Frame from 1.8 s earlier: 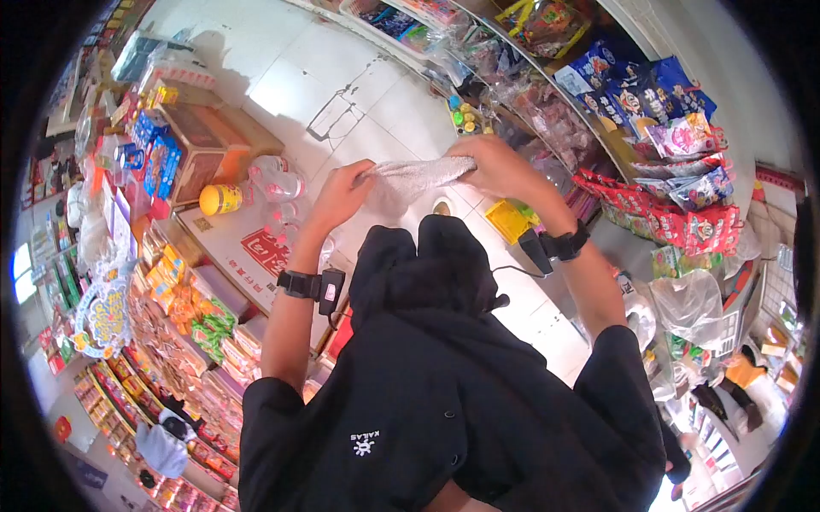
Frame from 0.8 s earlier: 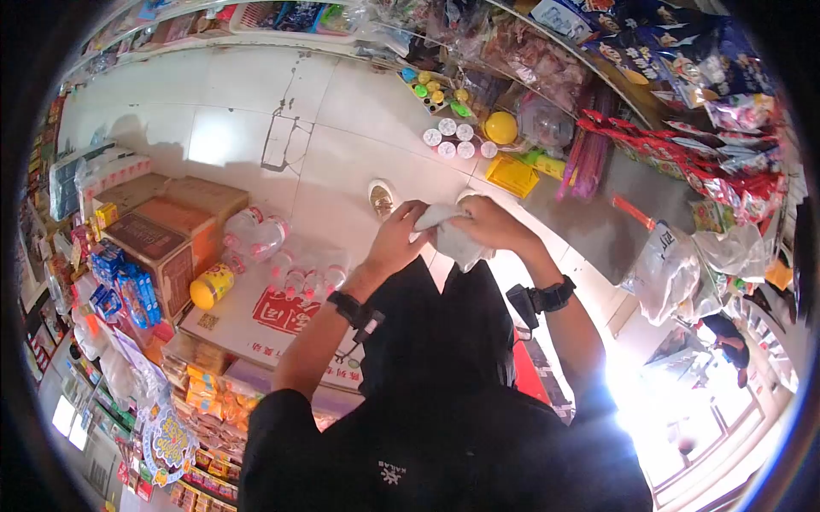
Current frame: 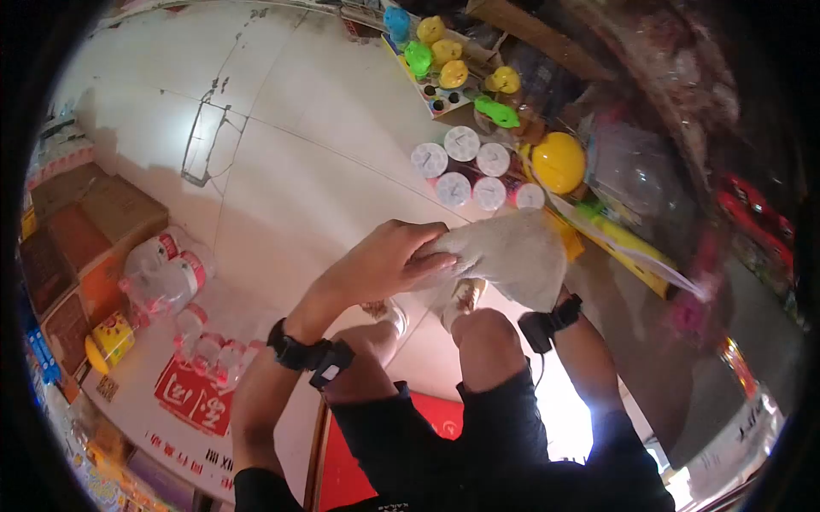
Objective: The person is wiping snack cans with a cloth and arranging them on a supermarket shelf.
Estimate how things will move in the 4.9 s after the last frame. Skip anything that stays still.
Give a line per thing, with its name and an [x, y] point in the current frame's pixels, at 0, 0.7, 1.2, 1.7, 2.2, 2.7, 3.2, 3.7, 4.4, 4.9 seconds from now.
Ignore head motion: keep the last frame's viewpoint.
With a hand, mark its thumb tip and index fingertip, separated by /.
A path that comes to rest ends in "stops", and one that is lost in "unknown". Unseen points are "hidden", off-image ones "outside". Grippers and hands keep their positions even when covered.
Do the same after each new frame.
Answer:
gray-white cloth: [509, 253] [488, 249] [468, 240] [442, 209] [406, 221] [394, 213] [399, 203] [401, 224] [373, 229] [421, 256]
red chip can: [429, 163] [432, 163] [336, 212] [337, 220] [362, 223] [375, 211] [383, 193] [387, 199] [349, 229] [361, 241]
left hand: [449, 262]/[433, 252] [434, 170]/[426, 135] [315, 206]/[328, 191] [311, 216]/[321, 198] [365, 219]/[343, 201] [384, 231]/[344, 199] [401, 241]/[366, 206] [369, 226]/[343, 195] [346, 239]/[324, 207] [341, 255]/[335, 205]
right hand: [495, 261]/[484, 238] [503, 254]/[489, 241] [490, 251]/[476, 237] [460, 240]/[451, 222] [383, 220]/[386, 186] [380, 178]/[378, 166] [398, 172]/[387, 171] [386, 219]/[391, 184] [373, 245]/[366, 202] [402, 254]/[386, 240]

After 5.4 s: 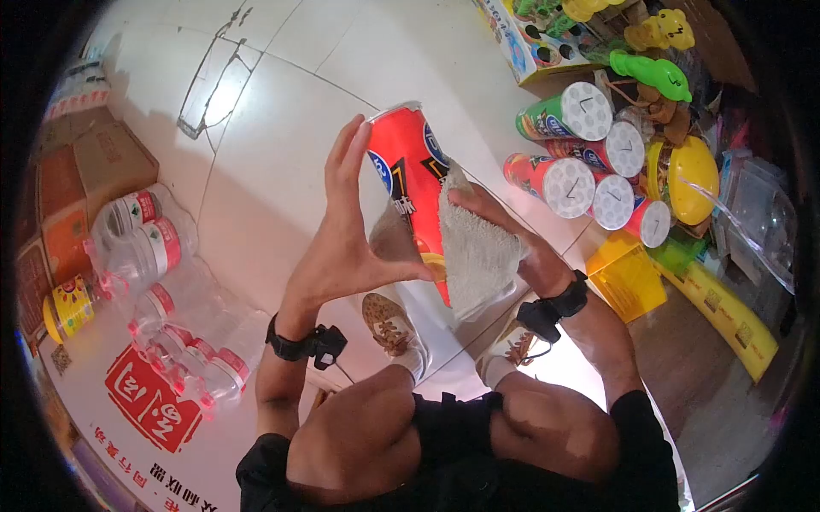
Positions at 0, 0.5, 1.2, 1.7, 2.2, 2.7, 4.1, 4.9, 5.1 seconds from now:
gray-white cloth: [474, 251] [473, 220] [439, 186] [439, 192] [454, 196] [441, 235] [460, 197] [402, 195] [460, 236]
red chip can: [419, 195] [430, 202] [448, 149] [442, 153] [455, 152] [408, 174] [344, 179] [364, 202] [376, 125]
left hand: [435, 271]/[375, 126] [454, 270]/[398, 137] [420, 249]/[390, 191] [426, 259]/[420, 207] [406, 251]/[392, 231] [380, 197]/[347, 146] [357, 183]/[299, 140] [377, 204]/[361, 168] [407, 145]/[379, 108]
right hand: [467, 200]/[437, 193] [458, 151]/[430, 150] [474, 126]/[478, 104] [479, 122]/[445, 119] [493, 131]/[453, 133] [427, 227]/[420, 174] [451, 186]/[445, 179] [433, 249]/[401, 210] [478, 252]/[463, 221]

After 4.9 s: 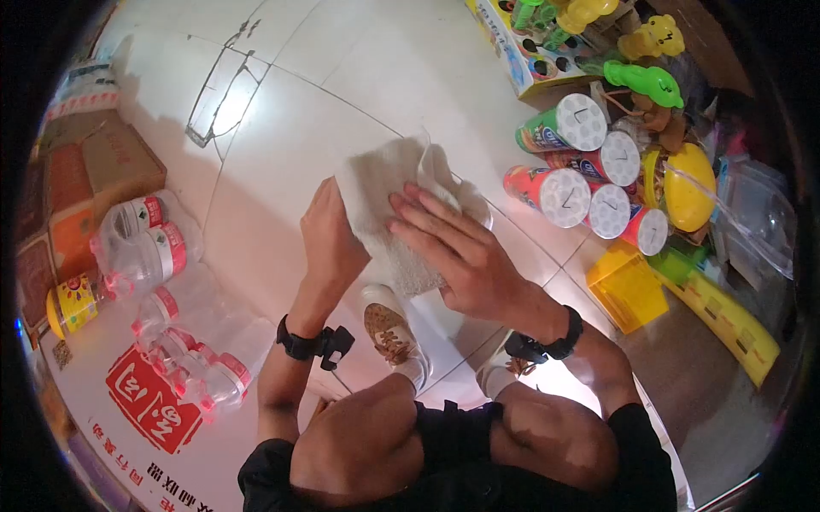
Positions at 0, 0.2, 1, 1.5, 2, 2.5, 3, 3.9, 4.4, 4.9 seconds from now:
gray-white cloth: [401, 205] [458, 245] [484, 296] [498, 296] [518, 225] [479, 212] [479, 207] [457, 242] [470, 222] [498, 265]
red chip can: [366, 212] [378, 137] [463, 34] [463, 43] stops
red chip can: [548, 193] [548, 193] [548, 193] [553, 194] [427, 223] [441, 241] [434, 242] [408, 171] [434, 165] [448, 217]
left hand: [378, 214]/[363, 179] [407, 157]/[381, 121] [483, 69]/[443, 33] [539, 215]/[549, 163] [416, 243]/[414, 201] [441, 265]/[439, 223] [429, 258]/[431, 212] [439, 198]/[404, 147] [446, 198]/[421, 163] [450, 240]/[411, 138]
right hand: [431, 257]/[400, 219] [476, 261]/[462, 231] [489, 282]/[486, 255] [531, 287]/[533, 262] [561, 213]/[529, 199] [473, 193]/[475, 191] [489, 170]/[475, 172] [464, 212]/[441, 207] [460, 209]/[457, 179] [494, 197]/[466, 209]

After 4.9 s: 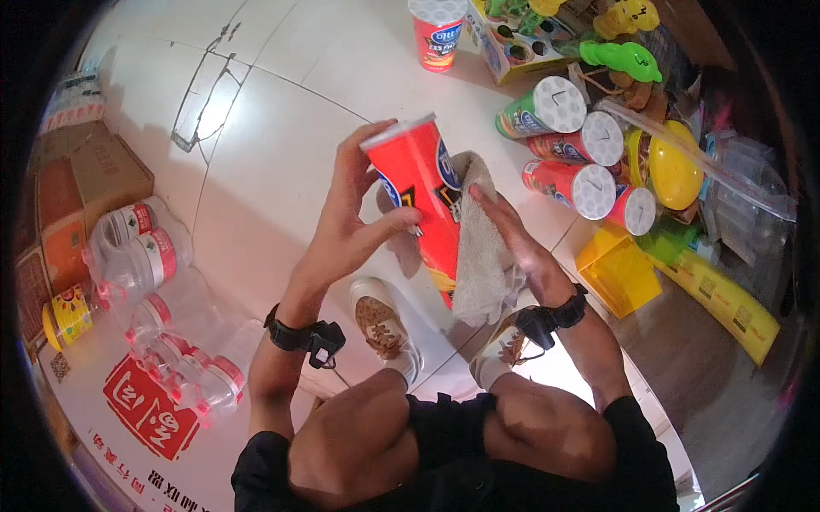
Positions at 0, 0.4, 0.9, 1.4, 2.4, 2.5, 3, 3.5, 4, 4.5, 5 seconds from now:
gray-white cloth: [480, 250] [450, 188] [445, 213] [472, 225] [461, 260] [475, 265] [457, 201] [450, 216] [490, 233] [497, 236] [506, 250]
red chip can: [425, 202] [410, 166] [376, 168] [422, 180] [411, 185] [420, 189] [414, 161] [371, 161] [424, 86] [428, 71] [423, 72]
left hand: [426, 224]/[384, 126] [426, 216]/[380, 141] [384, 177]/[319, 136] [403, 190]/[389, 124] [386, 149]/[364, 118] [389, 158]/[378, 120] [423, 196]/[405, 141] [362, 171]/[312, 117] [434, 109]/[427, 77] [440, 94]/[428, 54] [550, 138]/[543, 86]
right hand: [471, 180]/[446, 195] [428, 178]/[429, 156] [435, 212]/[438, 183] [462, 162]/[439, 171] [459, 216]/[438, 209] [473, 204]/[447, 208] [430, 183]/[431, 160] [451, 191]/[438, 191] [505, 209]/[491, 213] [509, 214]/[492, 214] [517, 235]/[501, 232]

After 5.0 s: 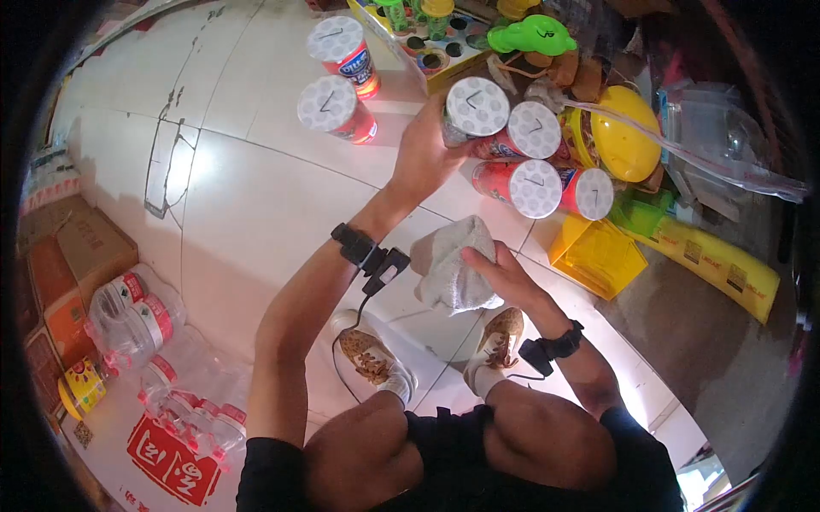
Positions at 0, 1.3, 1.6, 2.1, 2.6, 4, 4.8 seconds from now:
gray-white cloth: [457, 265] [442, 236] [413, 249] [415, 257] [393, 255] [396, 238] [399, 270]
green chip can: [470, 113] [382, 272] [362, 245] [384, 230] [351, 212] [363, 202] [344, 220]
left hand: [478, 142]/[457, 90] [385, 294]/[358, 219] [370, 248]/[331, 193] [385, 263]/[345, 194] [348, 231]/[318, 183] [373, 253]/[335, 198] [350, 255]/[314, 194]
right hand: [464, 249]/[451, 246] [450, 190]/[405, 191] [441, 221]/[396, 217] [401, 227]/[393, 189] [371, 255]/[367, 220] [369, 236]/[371, 177] [384, 288]/[380, 219]

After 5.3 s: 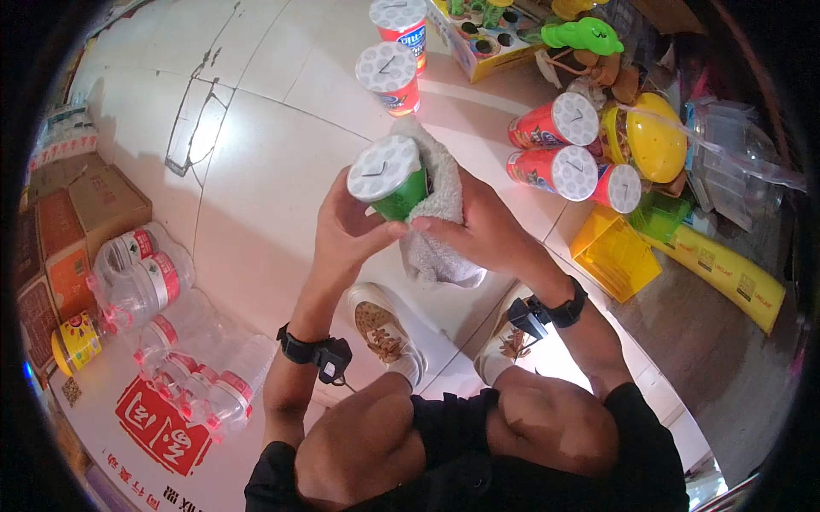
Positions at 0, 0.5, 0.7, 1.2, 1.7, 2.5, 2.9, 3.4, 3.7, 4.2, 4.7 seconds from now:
gray-white cloth: [439, 211] [438, 239] [467, 220] [400, 196] [441, 225] [444, 228] [451, 255] [460, 248] [473, 252] [513, 278] [450, 195]
green chip can: [393, 180] [353, 194] [329, 190] [359, 214] [318, 184] [340, 187] [315, 76] [333, 61] stops
red chip can: [553, 170] [553, 170] [553, 170] [553, 170] [553, 170] [553, 170] [553, 170] [553, 170] [553, 170] [524, 182] [362, 198]
left hand: [410, 229]/[381, 162] [323, 194]/[310, 158] [346, 214]/[313, 171] [374, 225]/[360, 175] [294, 202]/[253, 177] [326, 205]/[278, 177] [333, 77]/[291, 62] [353, 75]/[313, 50] [417, 170]/[414, 141] [521, 202]/[516, 152] [377, 229]/[356, 187]
right hand: [414, 229]/[419, 157] [436, 249]/[431, 214] [473, 234]/[467, 211] [410, 262]/[377, 204] [476, 192]/[445, 198] [468, 197]/[441, 200] [476, 229]/[454, 231] [485, 221]/[462, 223] [496, 230]/[472, 232] [539, 290]/[522, 267] [478, 218]/[453, 182]

